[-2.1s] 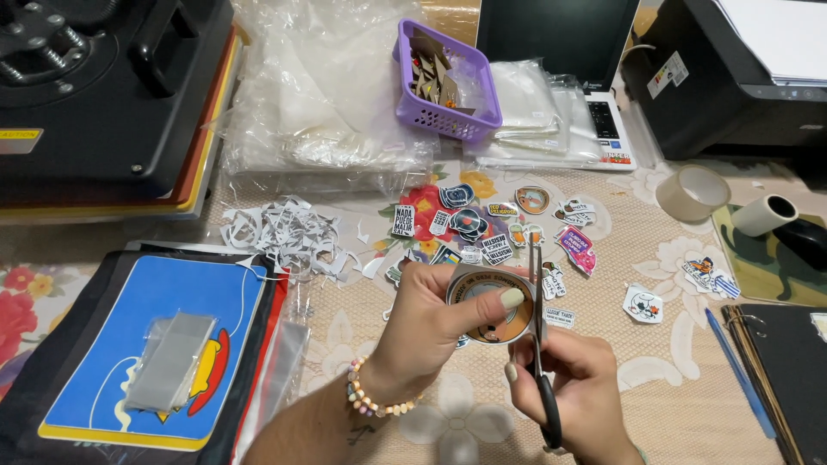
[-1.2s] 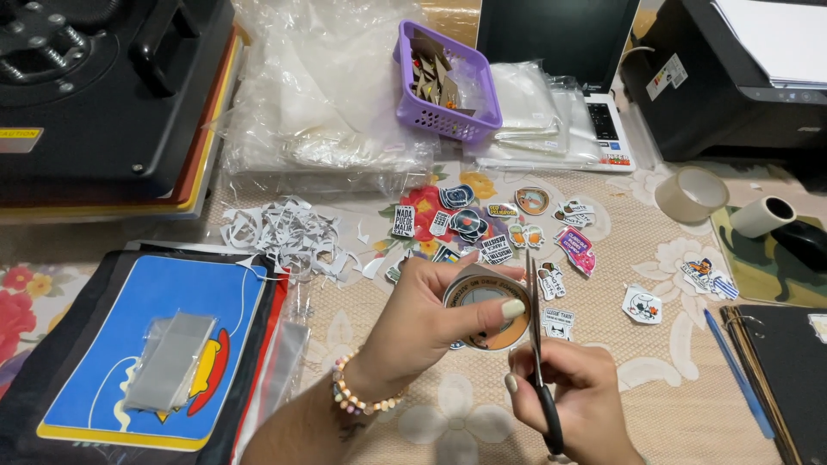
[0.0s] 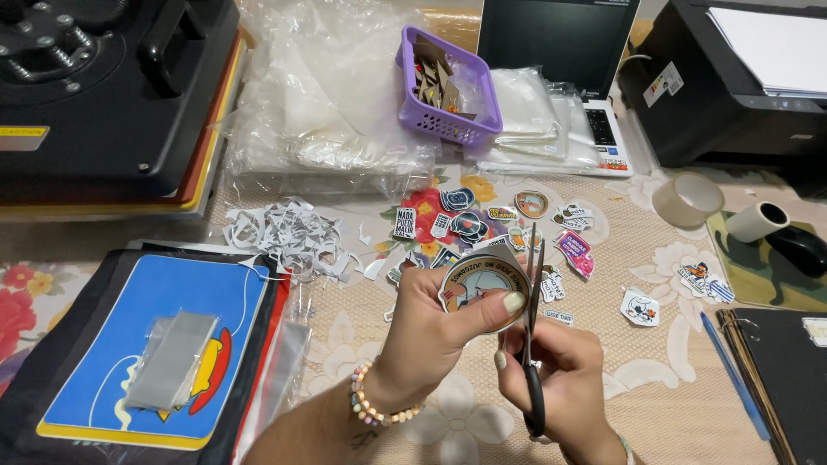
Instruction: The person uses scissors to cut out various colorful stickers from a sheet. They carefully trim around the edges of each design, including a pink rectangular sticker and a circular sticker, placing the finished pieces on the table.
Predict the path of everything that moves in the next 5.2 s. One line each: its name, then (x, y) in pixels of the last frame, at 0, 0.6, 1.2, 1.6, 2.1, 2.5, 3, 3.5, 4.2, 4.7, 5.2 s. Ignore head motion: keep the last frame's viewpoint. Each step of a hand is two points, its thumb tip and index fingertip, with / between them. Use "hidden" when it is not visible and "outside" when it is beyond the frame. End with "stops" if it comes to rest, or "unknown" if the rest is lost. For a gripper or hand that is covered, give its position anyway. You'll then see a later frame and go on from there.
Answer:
black-handled scissors: (529, 325) (532, 334) (534, 330) (537, 328) (542, 340) (544, 341) (540, 338) (544, 343) (547, 339) (550, 352) (550, 346)
round brown-rimmed cartoon sticker: (485, 291) (485, 293) (494, 289) (497, 291) (501, 297) (506, 296) (500, 298) (500, 303) (505, 308) (503, 316) (507, 318)
left hand: (520, 299)/(525, 286) (520, 309)/(449, 321) (523, 296)/(491, 321) (525, 300)/(500, 322) (526, 311)/(467, 328) (529, 301)/(532, 299) (524, 303)/(530, 291) (521, 308)/(530, 295) (530, 308)/(538, 282) (531, 322)/(541, 286) (535, 311)/(541, 280)
right hand: (498, 351)/(510, 359) (506, 364)/(513, 368) (502, 353)/(511, 361) (505, 349)/(516, 360) (514, 367)/(522, 371) (511, 365)/(522, 372) (509, 361)/(524, 369) (517, 372)/(525, 376) (518, 363)/(525, 366) (525, 380)/(534, 384) (518, 368)/(529, 377)

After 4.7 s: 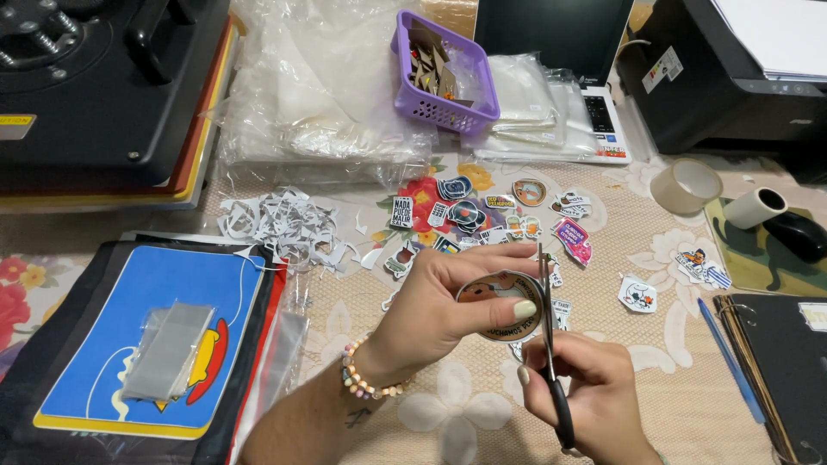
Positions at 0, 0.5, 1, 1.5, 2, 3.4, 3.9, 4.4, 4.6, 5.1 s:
black-handled scissors: (548, 342) (547, 336) (550, 343) (558, 334) (558, 338) (584, 342) (582, 275) (519, 331) (539, 345) (571, 190)
round brown-rimmed cartoon sticker: (500, 306) (504, 309) (503, 312) (518, 304) (516, 310) (512, 317) (506, 298) (482, 383) (488, 348) (539, 188)
left hand: (528, 312)/(538, 275) (532, 301)/(538, 270) (532, 311)/(538, 284) (530, 290)/(532, 299) (530, 298)/(520, 312) (530, 306)/(517, 318) (523, 296)/(520, 268) (482, 296)/(465, 193) (423, 245)/(406, 163) (321, 165)/(287, 126)
right hand: (523, 370)/(531, 374) (515, 358)/(527, 367) (522, 367)/(536, 377) (526, 361)/(536, 370) (526, 359)/(543, 369) (538, 368)/(555, 371) (526, 315)/(546, 312) (506, 377)/(521, 372) (515, 347)/(524, 347) (553, 201)/(554, 200)

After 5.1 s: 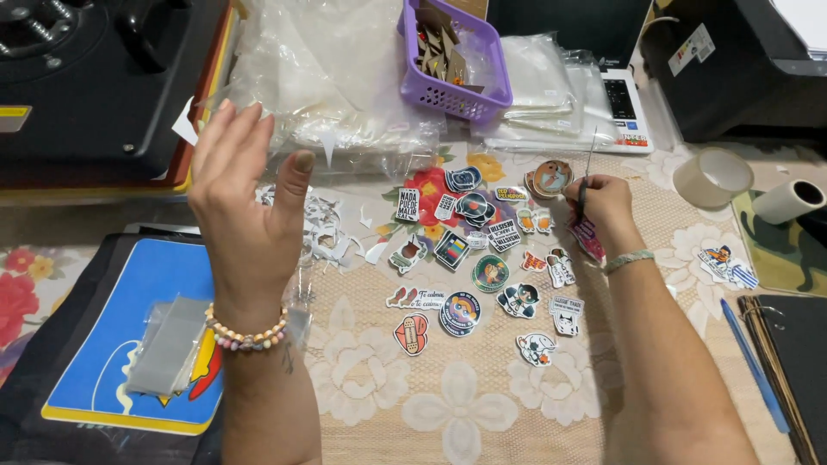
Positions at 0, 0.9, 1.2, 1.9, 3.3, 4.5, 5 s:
black-handled scissors: (585, 181) (770, 246) (792, 242) outside (618, 318) hidden hidden
white sticker with black outline cartoon: (655, 294) (655, 294) (655, 294) (655, 294) (584, 340) (537, 311) (552, 304)
left hand: (308, 161)/(276, 116) (427, 189)/(354, 126) (462, 217)/(433, 167) (609, 315)/(612, 300) (587, 309)/(601, 285) (551, 320)/(548, 318) (566, 314)/(553, 328)
right hand: (566, 192)/(567, 192) (720, 244)/(758, 245) (766, 236)/(803, 237) outside (593, 345)/(608, 323) unknown

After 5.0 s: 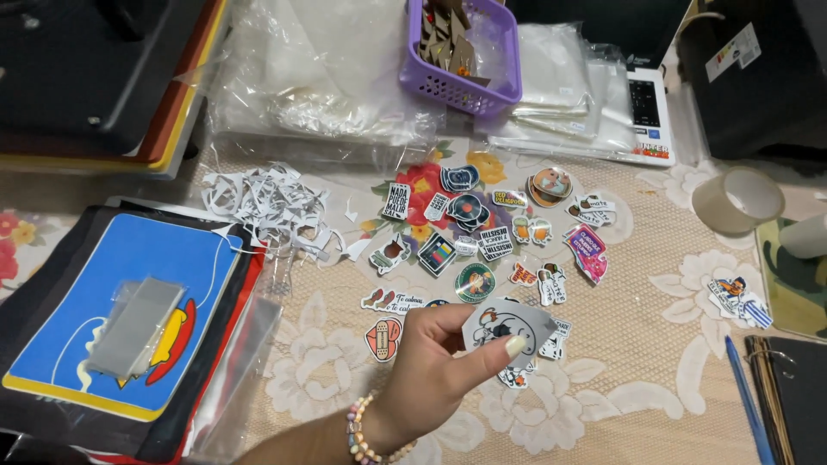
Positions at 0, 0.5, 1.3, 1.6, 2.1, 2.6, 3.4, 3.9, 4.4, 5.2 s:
black-handled scissors: hidden (549, 321) (523, 313) (523, 304) (524, 307) (521, 303) (534, 304) (526, 308) (521, 317) (529, 316)
white sticker with black outline cartoon: (508, 331) (483, 259) (496, 270) (495, 269) (495, 274) (480, 275) (499, 277) (489, 278) (477, 285) (487, 287)
left hand: (520, 344)/(505, 357) (506, 274)/(489, 292) (509, 279)/(489, 302) (514, 277)/(493, 308) (516, 284)/(500, 304) (506, 289)/(493, 302) (519, 277)/(501, 310) (507, 282)/(501, 290) (490, 292)/(480, 295) (499, 279)/(493, 284)

